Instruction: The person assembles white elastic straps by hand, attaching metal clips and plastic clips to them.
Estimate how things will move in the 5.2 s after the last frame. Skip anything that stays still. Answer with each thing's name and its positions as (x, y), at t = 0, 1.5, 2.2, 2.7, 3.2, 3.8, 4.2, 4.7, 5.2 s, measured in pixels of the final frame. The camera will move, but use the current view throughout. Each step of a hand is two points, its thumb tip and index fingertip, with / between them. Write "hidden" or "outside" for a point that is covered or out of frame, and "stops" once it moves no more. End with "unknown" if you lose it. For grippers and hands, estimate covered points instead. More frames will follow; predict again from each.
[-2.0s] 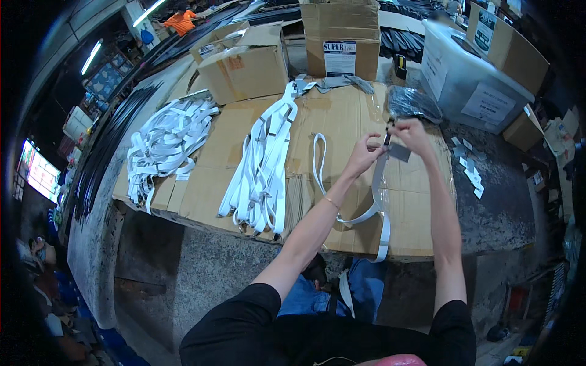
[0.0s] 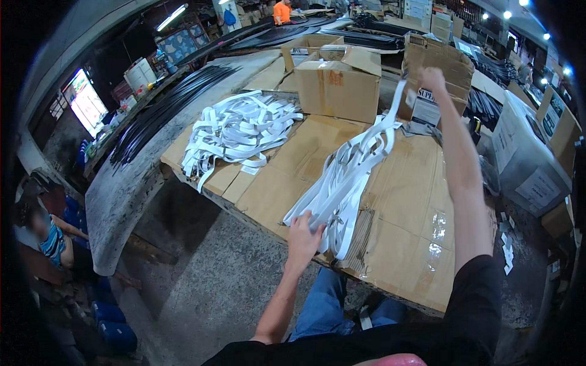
white elastic strap with metal clips: hidden hidden (249, 48) (435, 133) (428, 214) (419, 219) (434, 219) (440, 220) (448, 224)
black plastic hanger clip: hidden (469, 208) (469, 208) (469, 208) (468, 208) (474, 204) (484, 208) (482, 206) (471, 198)
left hand: (325, 229)/(315, 218) (260, 135)/(257, 127) outside (439, 33)/(441, 28) (410, 216)/(404, 213) (389, 184)/(385, 190) (420, 189)/(421, 183) (426, 192)/(429, 186) (448, 182)/(451, 178)
right hand: (425, 72)/(427, 74) (465, 222)/(469, 219) (465, 222)/(470, 218) (464, 222)/(468, 217) (465, 215)/(469, 204) (473, 212)/(473, 213) (482, 214)/(483, 210) (480, 212)/(481, 209) (468, 208)/(468, 204)

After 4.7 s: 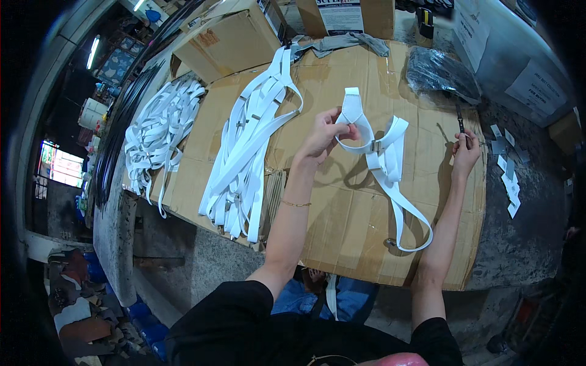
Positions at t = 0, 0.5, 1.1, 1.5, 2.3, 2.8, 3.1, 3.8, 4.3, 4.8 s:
white elastic strap with metal clips: (385, 165) (397, 170) (387, 157) (397, 163) (401, 178) (403, 165) (406, 168) (401, 170) (397, 172) (399, 176)
black plastic hanger clip: (461, 125) (438, 118) (448, 112) (446, 121) (435, 123) (437, 117) (432, 123) (435, 127) (428, 116) (450, 118)
left hand: (350, 128)/(355, 118) (375, 107)/(386, 97) (363, 84)/(359, 61) (384, 89)/(380, 77) (395, 116)/(391, 123) (407, 113)/(406, 85) (411, 99)/(411, 82) (411, 119)/(435, 103) (425, 114)/(434, 113) (435, 146)/(440, 131)
right hand: (462, 133)/(463, 128) (440, 132)/(439, 126) (453, 130)/(449, 121) (454, 126)/(453, 121) (435, 125)/(430, 120) (444, 118)/(439, 115) (435, 127)/(429, 124) (438, 120)/(440, 111) (417, 157)/(443, 92) (428, 127)/(465, 101)

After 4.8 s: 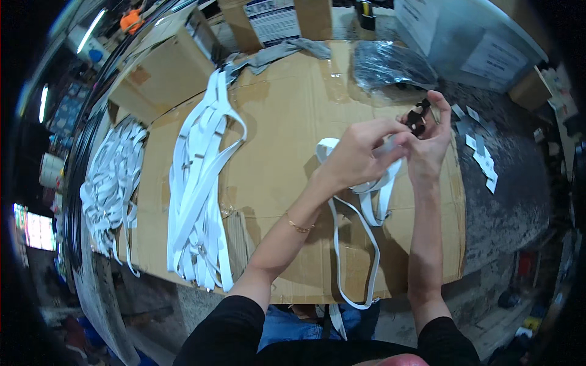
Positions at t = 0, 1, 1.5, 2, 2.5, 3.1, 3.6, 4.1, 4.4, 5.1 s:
white elastic strap with metal clips: (368, 194) (375, 193) (376, 205) (374, 214) (366, 200) (366, 199) (372, 198) (371, 198) (371, 208) (384, 188)
black plastic hanger clip: (418, 118) (428, 118) (421, 136) (432, 145) (431, 123) (422, 117) (429, 109) (430, 124) (430, 127) (406, 125)
left hand: (402, 150)/(406, 132) (400, 137)/(395, 129) (403, 147)/(403, 139) (419, 155)/(422, 155) (396, 138)/(396, 144) (410, 142)/(413, 145) (412, 133)/(413, 163) (409, 138)/(405, 159) (418, 148)/(403, 149) (388, 132)/(394, 114)
right hand: (392, 133)/(428, 93) (415, 134)/(439, 107) (411, 147)/(434, 129) (434, 153)/(452, 143) (409, 150)/(420, 112) (411, 164)/(423, 106) (427, 148)/(424, 108) (424, 142)/(424, 119) (426, 142)/(428, 119) (407, 129)/(413, 116)

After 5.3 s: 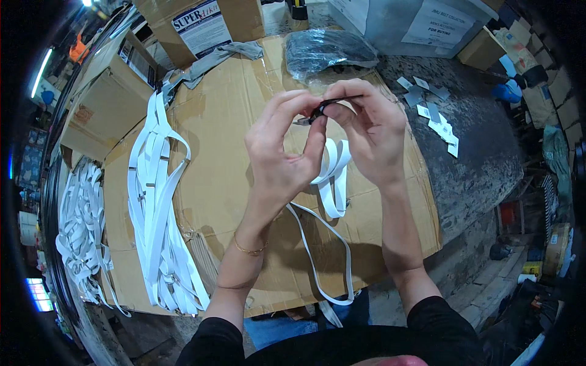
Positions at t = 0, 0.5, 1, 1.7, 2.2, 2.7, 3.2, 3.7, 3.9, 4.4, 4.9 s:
white elastic strap with metal clips: (330, 181) (319, 186) (300, 197) (296, 199) (315, 226) (328, 308) outside outside outside (363, 361) outside
black plastic hanger clip: (326, 105) (328, 104) (292, 92) (321, 102) (348, 93) (346, 180) (343, 355) outside outside (365, 338) outside
grey card tag: hidden hidden hidden (445, 108) (492, 93) (337, 249) (334, 350) outside outside (371, 354) outside
left hand: (320, 120)/(316, 99) (319, 120)/(314, 106) (298, 119)/(300, 99) (323, 127)/(319, 112) (331, 119)/(336, 101) (326, 227)/(321, 185) outside/(328, 359) outside outside (345, 357)/(347, 343) outside
right hand: (328, 109)/(332, 97) (352, 108)/(352, 93) (426, 121)/(426, 112) (445, 103)/(446, 101) (490, 85)/(488, 79) (354, 281)/(358, 195) outside/(348, 327) outside/(354, 361) outside (450, 319)/(440, 318) outside

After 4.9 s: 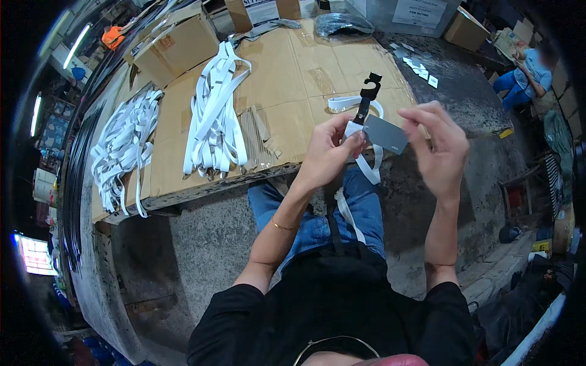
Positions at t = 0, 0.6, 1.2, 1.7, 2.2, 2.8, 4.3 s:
white elastic strap with metal clips: (364, 157) (360, 159) (360, 165) (357, 169) (366, 176) (361, 175) (327, 28)
black plastic hanger clip: (367, 97) (381, 108) (385, 110) (387, 119) (387, 133) (382, 134) hidden
grey card tag: (385, 135) (388, 146) (390, 151) hidden hidden hidden hidden
left hand: (363, 133)/(367, 126) (365, 145)/(371, 130) (370, 145)/(373, 138) (369, 150)/(371, 143) (368, 160)/(370, 156) (369, 163)/(372, 159) (322, 130)/(315, 111)
right hand: (411, 121)/(410, 106) (391, 139)/(391, 116) (391, 138)/(394, 118) (389, 148)/(390, 137) (392, 161)/(394, 156) (387, 167)/(388, 159) unknown

